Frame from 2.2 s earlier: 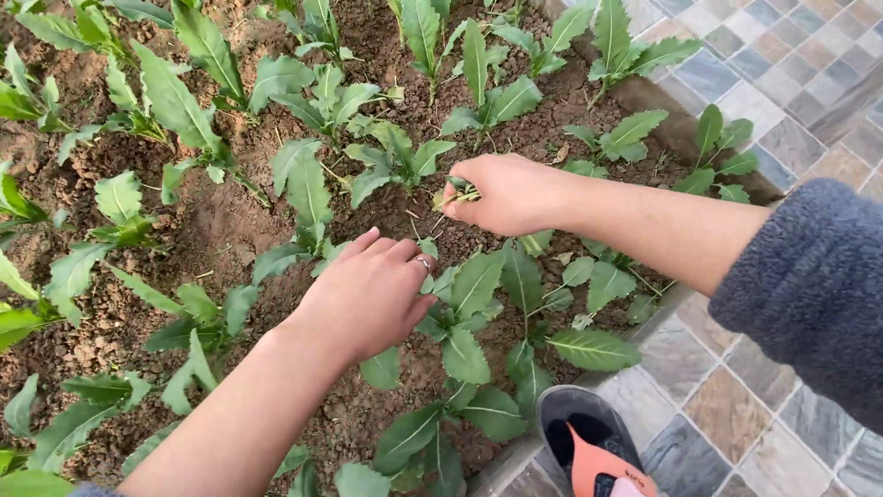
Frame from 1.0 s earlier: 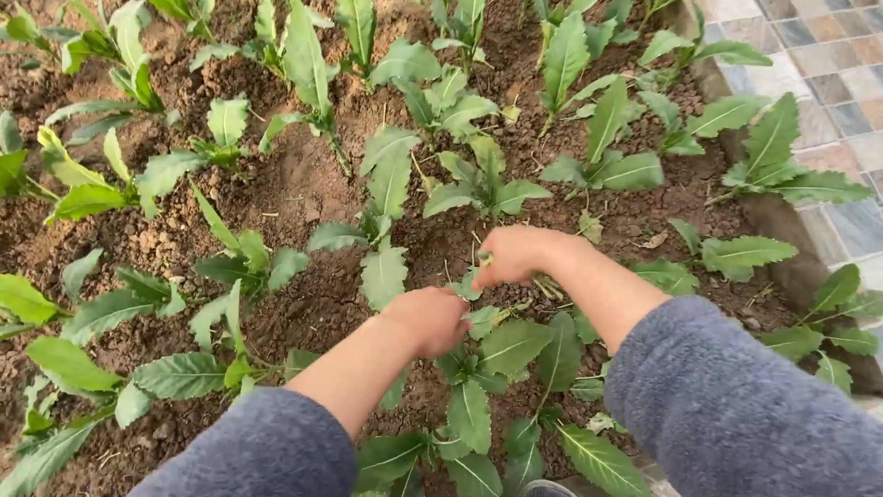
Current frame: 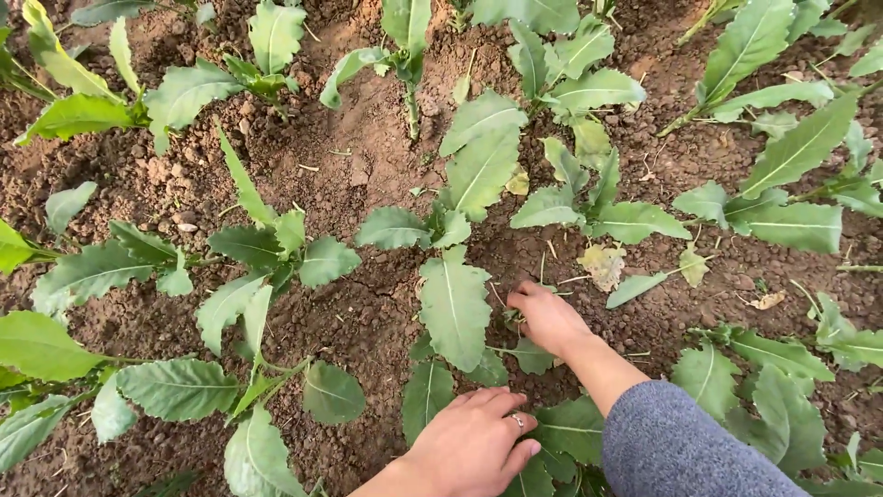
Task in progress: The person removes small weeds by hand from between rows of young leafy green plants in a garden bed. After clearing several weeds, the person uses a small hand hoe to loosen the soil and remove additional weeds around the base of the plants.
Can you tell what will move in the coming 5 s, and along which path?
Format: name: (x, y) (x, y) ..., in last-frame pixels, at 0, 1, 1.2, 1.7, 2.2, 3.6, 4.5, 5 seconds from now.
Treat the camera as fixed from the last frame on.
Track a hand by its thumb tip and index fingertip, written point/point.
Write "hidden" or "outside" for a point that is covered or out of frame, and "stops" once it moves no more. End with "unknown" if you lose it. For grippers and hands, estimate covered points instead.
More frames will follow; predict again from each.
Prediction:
bunch of weeds and leaf scraps: (515, 316) (524, 352) (526, 356) (566, 292) (563, 289) (597, 268) (594, 276) (654, 269)
left hand: (534, 445)/(530, 424) (524, 444)/(515, 421) (525, 443)/(515, 419) (520, 440)/(512, 419) (520, 436)/(511, 416) (528, 369)/(523, 358) (537, 365)/(532, 356) (546, 369)/(541, 361)
right hand: (532, 326)/(511, 307) (535, 369)/(525, 339) (530, 364)/(525, 345) (588, 304)/(555, 282) (556, 301)/(553, 287) (591, 280)/(599, 266) (587, 286)/(584, 274) (647, 269)/(648, 257)

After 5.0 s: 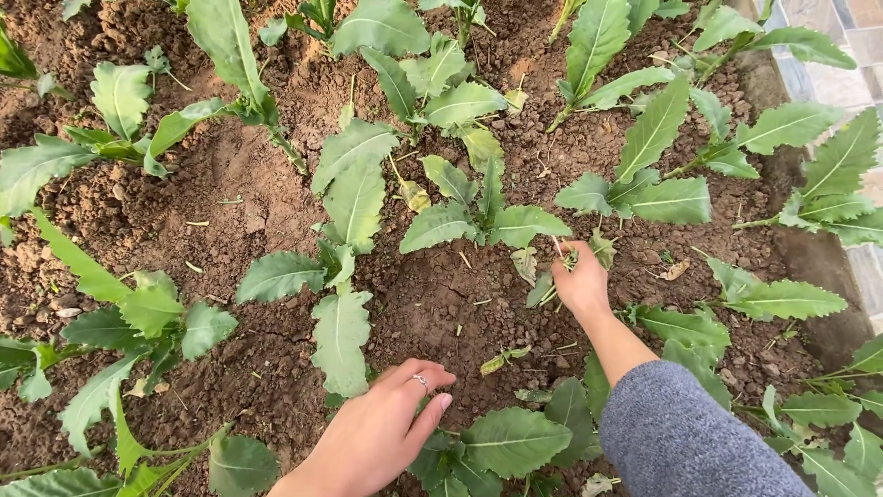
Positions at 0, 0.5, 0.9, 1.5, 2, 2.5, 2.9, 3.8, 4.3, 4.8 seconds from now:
bunch of weeds and leaf scraps: (563, 262) (528, 263) (563, 257) (557, 275) (596, 245) (604, 249) (597, 278) outside (651, 473) (607, 448)
left hand: (447, 397)/(449, 386) (445, 406)/(448, 392) (460, 404)/(463, 391) (465, 399)/(467, 385) (456, 394)/(459, 381) (461, 398)/(464, 383) (505, 412)/(508, 393) outside outside outside/(558, 466)
right hand: (556, 263)/(556, 251) (519, 268)/(536, 250) (554, 259)/(572, 247) (549, 276)/(557, 273) (590, 257)/(605, 230) (591, 254)/(615, 241) (575, 286)/(598, 264) outside/(694, 482) outside/(647, 475) (619, 477)/(623, 446)

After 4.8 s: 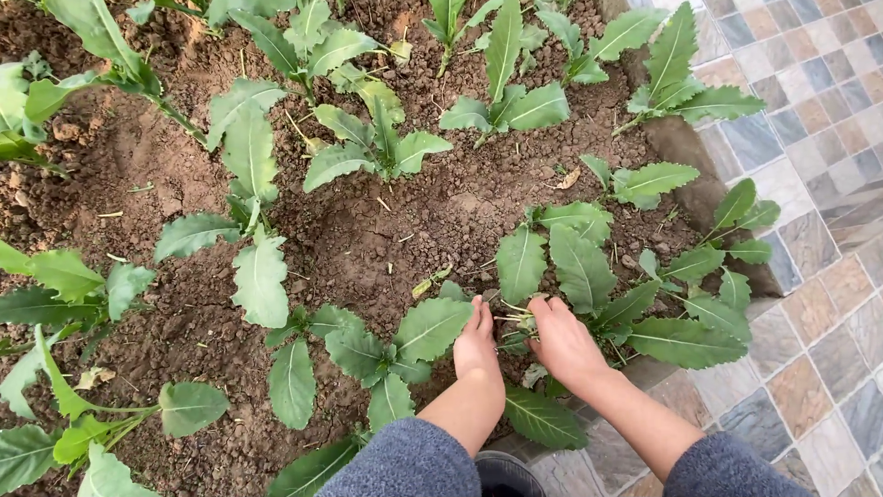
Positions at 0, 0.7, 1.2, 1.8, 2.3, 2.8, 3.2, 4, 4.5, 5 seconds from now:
bunch of weeds and leaf scraps: (521, 324) (466, 302) (470, 303) (449, 263) (493, 249) (423, 276) (422, 264) (515, 335) (498, 336) (535, 310)
left hand: (480, 375)/(484, 349) (437, 408)/(453, 377) (441, 395)/(450, 358) (438, 391)/(449, 358) (433, 396)/(449, 359) (434, 390)/(450, 362) (425, 394)/(452, 366) (442, 392)/(453, 360) (439, 389)/(450, 354) (439, 392)/(451, 353)
right hand: (534, 344)/(534, 319) (481, 309)/(476, 294) (475, 286)/(480, 280) (458, 269)/(452, 263) (499, 260)/(491, 249) (420, 287)/(442, 282) (432, 271)/(432, 279) (517, 352)/(514, 324) (517, 346)/(501, 331) (533, 325)/(547, 308)

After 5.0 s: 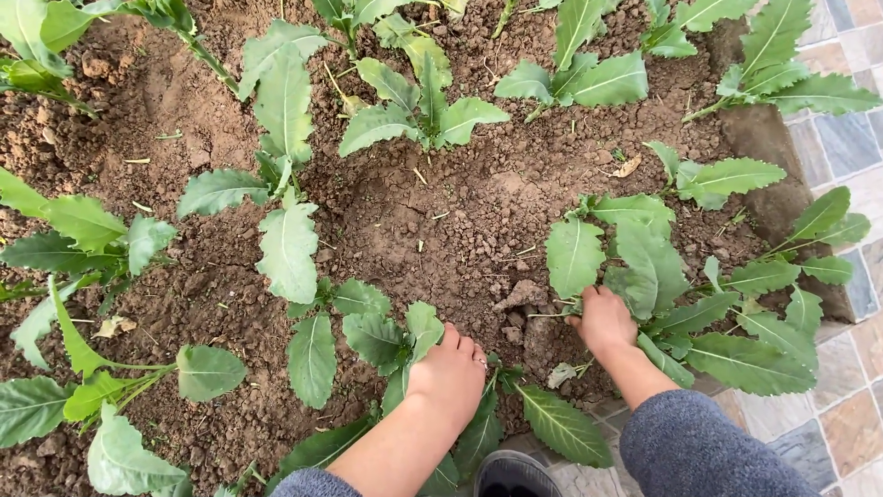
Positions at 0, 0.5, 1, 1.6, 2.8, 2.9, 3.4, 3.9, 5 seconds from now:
bunch of weeds and leaf scraps: (571, 308) (589, 319) (628, 314) (623, 305) outside outside (809, 445) (817, 438) (817, 438)
left hand: (462, 385)/(477, 344) (461, 384)/(476, 349) (458, 384)/(475, 341) (459, 380)/(472, 343) (522, 421)/(542, 386) (527, 421)/(548, 385) (543, 427)/(549, 384) (562, 421)/(563, 378) (535, 428)/(529, 384)
right hand: (566, 323)/(584, 307) (598, 295)/(615, 266) (613, 286)/(651, 289) (613, 285)/(650, 299) outside outside (816, 447)/(838, 426) (731, 440)/(710, 421) (628, 379)/(627, 359)

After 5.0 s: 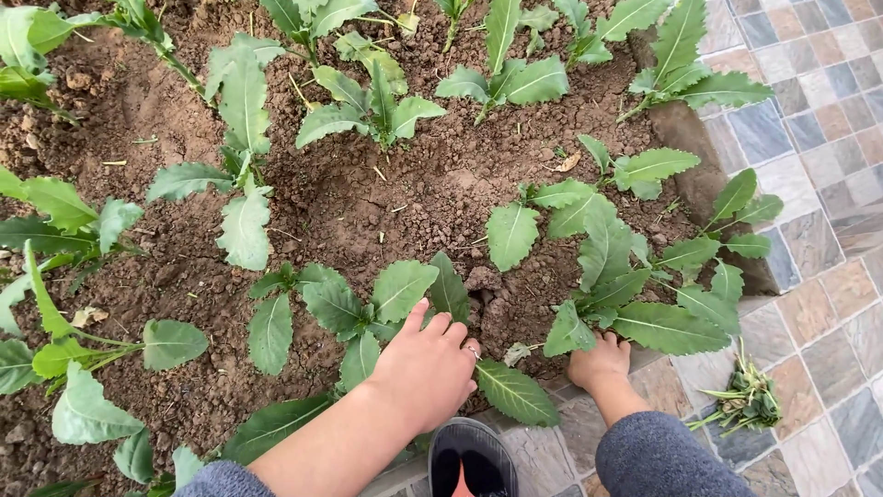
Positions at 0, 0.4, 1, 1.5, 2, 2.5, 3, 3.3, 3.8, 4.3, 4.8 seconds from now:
left hand: (473, 386)/(470, 349) (471, 382)/(466, 346) (476, 366)/(476, 328) (419, 315)/(424, 265) outside outside outside outside unknown
right hand: (578, 358)/(579, 341) (577, 354)/(587, 342) (779, 443)/(778, 431) (606, 331)/(561, 291) (12, 372)/outside unknown

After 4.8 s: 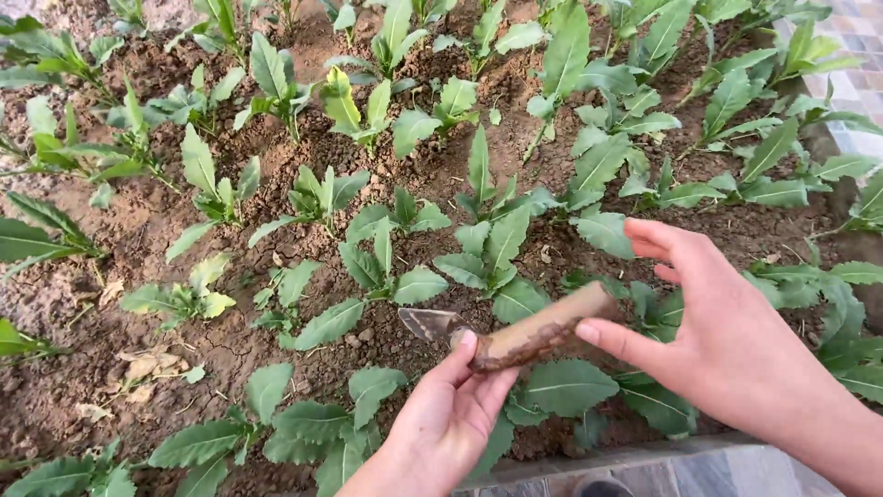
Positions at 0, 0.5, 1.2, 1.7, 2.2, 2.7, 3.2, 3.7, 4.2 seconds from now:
small hand hoe with wooden handle: (504, 342) (475, 282) (460, 310) (468, 344) (476, 336) (462, 338) (450, 344) (439, 331) (429, 332)
left hand: (479, 339)/(495, 349) (414, 334)/(477, 363) (435, 391)/(435, 385) (400, 402)/(428, 380) (388, 407)/(404, 403) (385, 404)/(380, 411) (380, 408)/(376, 415) (382, 402)/(375, 414) (388, 425)/(393, 425)
right hand: (599, 351)/(598, 290) (448, 299)/(446, 283) (434, 316)/(441, 335) (445, 371)/(455, 375) (455, 366)/(471, 374) (441, 359)/(451, 370) (426, 362)/(440, 377) (417, 354)/(428, 371) (406, 355)/(419, 367)

